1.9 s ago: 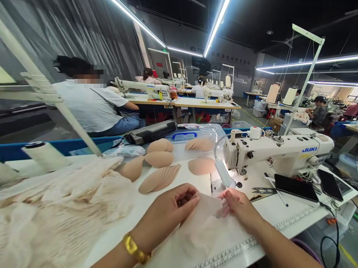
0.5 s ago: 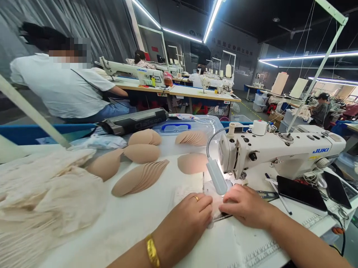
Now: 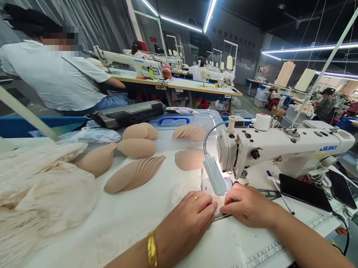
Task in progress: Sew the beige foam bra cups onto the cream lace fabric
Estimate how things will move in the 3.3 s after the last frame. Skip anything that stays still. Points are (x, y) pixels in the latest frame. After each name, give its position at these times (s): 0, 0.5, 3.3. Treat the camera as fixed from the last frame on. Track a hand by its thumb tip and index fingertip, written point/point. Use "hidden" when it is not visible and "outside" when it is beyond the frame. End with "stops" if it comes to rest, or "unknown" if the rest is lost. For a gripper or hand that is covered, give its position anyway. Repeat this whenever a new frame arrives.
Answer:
cream lace fabric piece: (199, 195) (201, 191) (201, 264)
left hand: (211, 211)/(215, 214) (210, 207)/(220, 206) (188, 246)/(203, 232)
right hand: (231, 207)/(223, 217) (233, 204)/(222, 207) (214, 263)/(229, 200)

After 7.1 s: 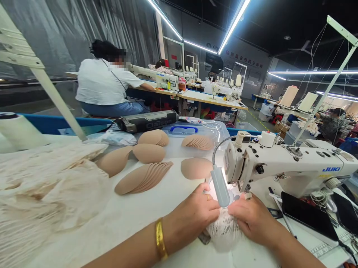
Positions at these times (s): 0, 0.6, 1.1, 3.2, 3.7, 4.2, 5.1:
cream lace fabric piece: (225, 222) (226, 210) (219, 209) (225, 209) (222, 207) (218, 212) (169, 255)
beige foam bra cup: (223, 208) (222, 200) (217, 199) (222, 202) (218, 199) (216, 198) (216, 182)
right hand: (239, 213)/(229, 220) (245, 204)/(234, 202) (235, 210)/(228, 215) (243, 199)/(238, 204) (238, 218)/(234, 226) (237, 209)/(233, 216) outside/(192, 235)

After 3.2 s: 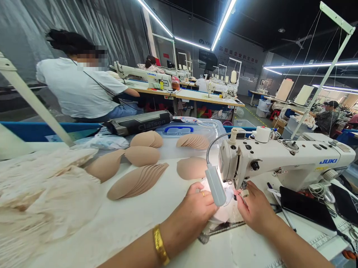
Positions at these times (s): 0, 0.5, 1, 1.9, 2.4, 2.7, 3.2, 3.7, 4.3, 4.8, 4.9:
cream lace fabric piece: (224, 207) (220, 205) (217, 210) (164, 258) (178, 259) (180, 241) (180, 242) (182, 254) outside (191, 218) (190, 203)
beige foam bra cup: (219, 201) (214, 198) (214, 197) (213, 180) stops
beige foam bra cup: (191, 168) (191, 168) (191, 168) (191, 168) (191, 168) (193, 167) (195, 165) (177, 200) outside (187, 222) (188, 210)
left hand: (207, 204)/(223, 206) (213, 221)/(216, 232) unknown
right hand: (241, 196)/(237, 201) (237, 215)/(233, 223) (236, 207)/(232, 213) outside/(189, 236) (204, 224)/(207, 236) (203, 214)/(208, 222) (200, 215)/(204, 224) (211, 208)/(206, 222) (202, 239)/(200, 239) (211, 229)/(200, 234) (212, 226)/(200, 233)

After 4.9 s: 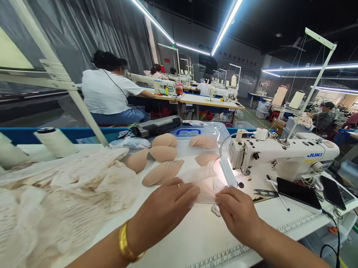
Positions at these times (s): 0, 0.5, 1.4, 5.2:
cream lace fabric piece: (207, 186) (206, 194) (214, 185) (212, 230)
beige foam bra cup: (206, 191) (208, 201) (221, 196) (212, 240)
left hand: (190, 199)/(195, 204) (196, 184)/(197, 189) (215, 199)/(223, 204) unknown
right hand: (224, 202)/(216, 207) (226, 204)/(227, 211) (236, 201)/(227, 204) (231, 208)/(228, 197)

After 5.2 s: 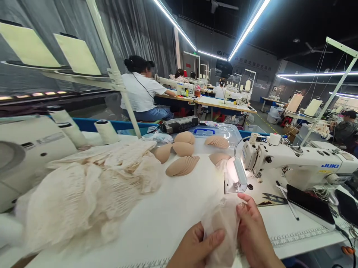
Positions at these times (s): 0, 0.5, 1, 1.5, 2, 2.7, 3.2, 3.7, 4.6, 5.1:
cream lace fabric piece: (223, 223) (222, 218) (223, 217) (224, 216) (236, 211) (243, 216) (242, 216) (238, 210) (239, 199) (232, 193)
beige foam bra cup: (223, 232) (225, 222) (227, 220) (227, 218) (235, 213) (239, 204) (237, 202) (236, 196) (231, 183) (225, 174)
right hand: (241, 205)/(238, 196) (232, 223)/(237, 198) (233, 220)/(238, 197) (232, 223)/(239, 197) (240, 203)/(238, 209) (248, 194)/(241, 198) (249, 194)/(241, 198) (250, 195)/(242, 198) (254, 188)/(246, 187) (239, 202)/(238, 197)

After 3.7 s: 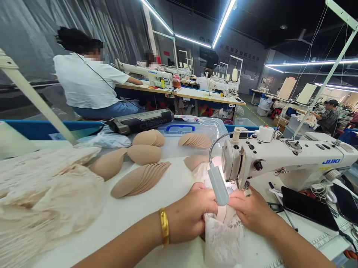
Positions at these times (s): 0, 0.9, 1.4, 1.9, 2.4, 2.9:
cream lace fabric piece: (223, 231) (224, 216) (215, 208) (222, 206) (218, 205) (218, 205)
beige foam bra cup: (221, 211) (214, 194) (205, 183) (205, 188) stops
left hand: (204, 224)/(206, 231) (210, 213)/(219, 217) (211, 219)/(209, 214) (189, 267)/(216, 227) (199, 223)/(214, 223) (206, 224)/(210, 227)
right hand: (239, 205)/(229, 212) (243, 197)/(233, 197) (225, 219)/(223, 213) (243, 195)/(238, 205) (238, 206)/(227, 211) (237, 211)/(225, 215)

